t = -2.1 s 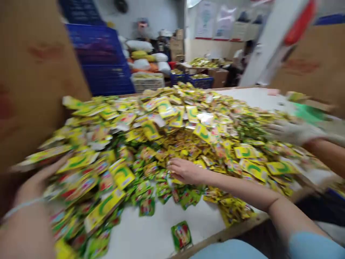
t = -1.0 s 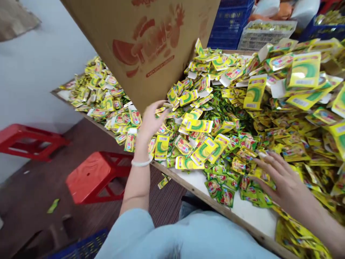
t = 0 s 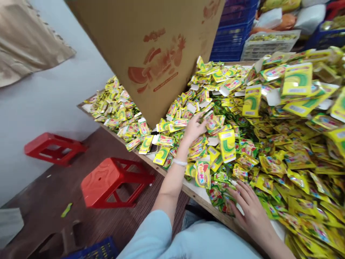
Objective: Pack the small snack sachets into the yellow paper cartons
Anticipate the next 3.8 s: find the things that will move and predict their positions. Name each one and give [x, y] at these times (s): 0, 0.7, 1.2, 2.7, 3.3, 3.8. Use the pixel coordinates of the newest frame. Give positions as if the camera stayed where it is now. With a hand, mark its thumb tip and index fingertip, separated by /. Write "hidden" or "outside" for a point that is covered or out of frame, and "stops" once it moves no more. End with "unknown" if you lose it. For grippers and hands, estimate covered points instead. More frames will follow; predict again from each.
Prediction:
bunch of yellow paper cartons: [208, 140] [243, 140] [247, 136] stops
stack of green and yellow sachets: hidden hidden hidden [305, 195] [300, 196] [313, 200]
left hand: [204, 121]/[201, 113] [234, 126]/[228, 113] [287, 174]/[303, 172] [301, 193]/[294, 197] [306, 193]/[297, 193] unknown
right hand: [231, 203]/[228, 192] [275, 155]/[269, 143] [310, 201]/[308, 196] [326, 197]/[317, 200] [325, 203]/[318, 205] [315, 202]/[302, 188]

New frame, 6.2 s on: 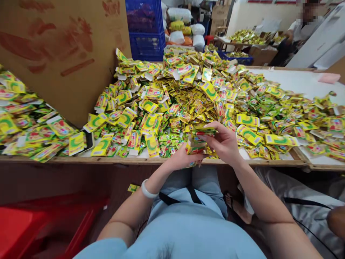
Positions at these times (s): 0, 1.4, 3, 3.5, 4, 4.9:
stack of green and yellow sachets: hidden hidden [182, 138] [189, 150] [201, 148] [198, 146]
yellow paper carton: [153, 145] [153, 145] [153, 145] [153, 145] [150, 145] [187, 146]
left hand: [205, 155]/[200, 155] [195, 133]/[197, 133] unknown
right hand: [204, 138]/[205, 134] [214, 133]/[208, 129] [181, 136]/[187, 139] [193, 151]/[197, 147] [202, 154]/[198, 149] [199, 148]/[194, 144]

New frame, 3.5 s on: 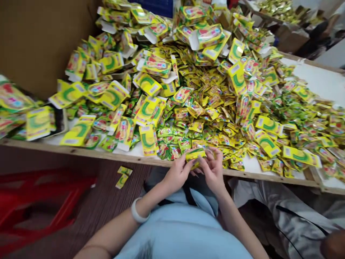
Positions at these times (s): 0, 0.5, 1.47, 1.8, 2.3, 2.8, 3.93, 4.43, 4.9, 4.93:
stack of green and yellow sachets: [196, 155] [210, 152] [211, 154] [214, 154] hidden hidden hidden hidden hidden hidden
yellow paper carton: [149, 140] [148, 141] [197, 157] [201, 158] [208, 170] hidden hidden hidden hidden hidden
stack of green and yellow sachets: hidden hidden hidden hidden hidden hidden [226, 149] [241, 145] [219, 144] [217, 146]
yellow paper carton: hidden hidden hidden hidden hidden hidden hidden [207, 107] [201, 147] [201, 149]
left hand: [198, 160]/[200, 155] [151, 152]/[165, 139] [208, 174]/[202, 168] [212, 178]/[202, 176] [218, 195]/[216, 174] [187, 149]/[185, 141] [234, 88]/[252, 76] [206, 116]/[211, 110] [213, 163]/[209, 156] [212, 164]/[211, 157]
right hand: [202, 158]/[207, 152] [210, 159]/[206, 152] [212, 156]/[206, 152] [215, 157]/[211, 153] [215, 180]/[209, 181] unknown

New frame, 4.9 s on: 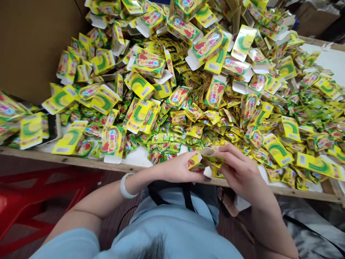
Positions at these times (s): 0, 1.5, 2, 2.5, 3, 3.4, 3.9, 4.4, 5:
yellow paper carton: [197, 160] [205, 169] [215, 176] hidden hidden hidden hidden hidden hidden
stack of green and yellow sachets: hidden hidden hidden hidden [200, 147] [201, 143] [217, 152] [242, 158] [217, 164]
yellow paper carton: [215, 92] [215, 92] [215, 92] [215, 92] [215, 92] [215, 92] [217, 91] [212, 121] [203, 164]
left hand: [209, 180]/[208, 169] [212, 195]/[216, 154] [222, 199]/[219, 149] [188, 136]/[195, 128] [200, 143]/[199, 144] [201, 143]/[200, 147] [221, 108]/[211, 104] unknown
right hand: [219, 160]/[208, 159] [218, 175]/[214, 174] [222, 182]/[217, 183] unknown

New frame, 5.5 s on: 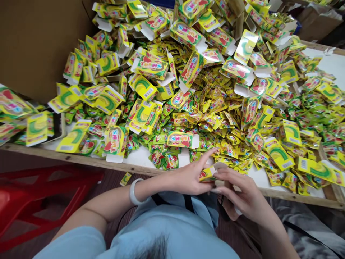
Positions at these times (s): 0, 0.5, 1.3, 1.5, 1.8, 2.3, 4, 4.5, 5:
stack of green and yellow sachets: hidden hidden [208, 146] [210, 151] [224, 150] [228, 150] hidden hidden hidden
yellow paper carton: [181, 99] [181, 99] [181, 99] [181, 99] [185, 102] [190, 107] [185, 133] [188, 147] hidden
left hand: [216, 192]/[221, 150] [200, 151]/[204, 141] [203, 140]/[206, 141] [207, 153]/[210, 147] [201, 112]/[195, 107] [194, 116]/[184, 104] unknown
right hand: [216, 184]/[206, 182] [219, 155]/[221, 143] [215, 151]/[213, 149] [215, 158]/[213, 143] [220, 156]/[216, 152] [225, 155]/[225, 150] [182, 136]/[188, 136] [183, 153]/[181, 154] unknown

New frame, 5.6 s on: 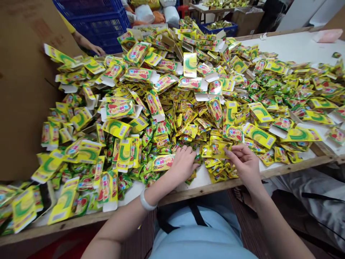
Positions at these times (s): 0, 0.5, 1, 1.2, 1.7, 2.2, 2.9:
stack of green and yellow sachets: [221, 149] [197, 156] [207, 160] [205, 162] [215, 150] hidden hidden
yellow paper carton: [164, 163] [164, 163] [170, 163] [168, 161] [183, 175] [187, 177] hidden
left hand: [198, 163]/[194, 157] [194, 156]/[196, 166] [177, 170]/[176, 152] [170, 168]/[171, 158] [194, 183]/[197, 173] [201, 186]/[202, 173] [195, 181]/[199, 163]
right hand: [226, 151]/[231, 150] [203, 157]/[208, 161] [204, 163]/[205, 160] [206, 164]/[206, 159] [211, 157]/[213, 149] [201, 172]/[194, 177] unknown

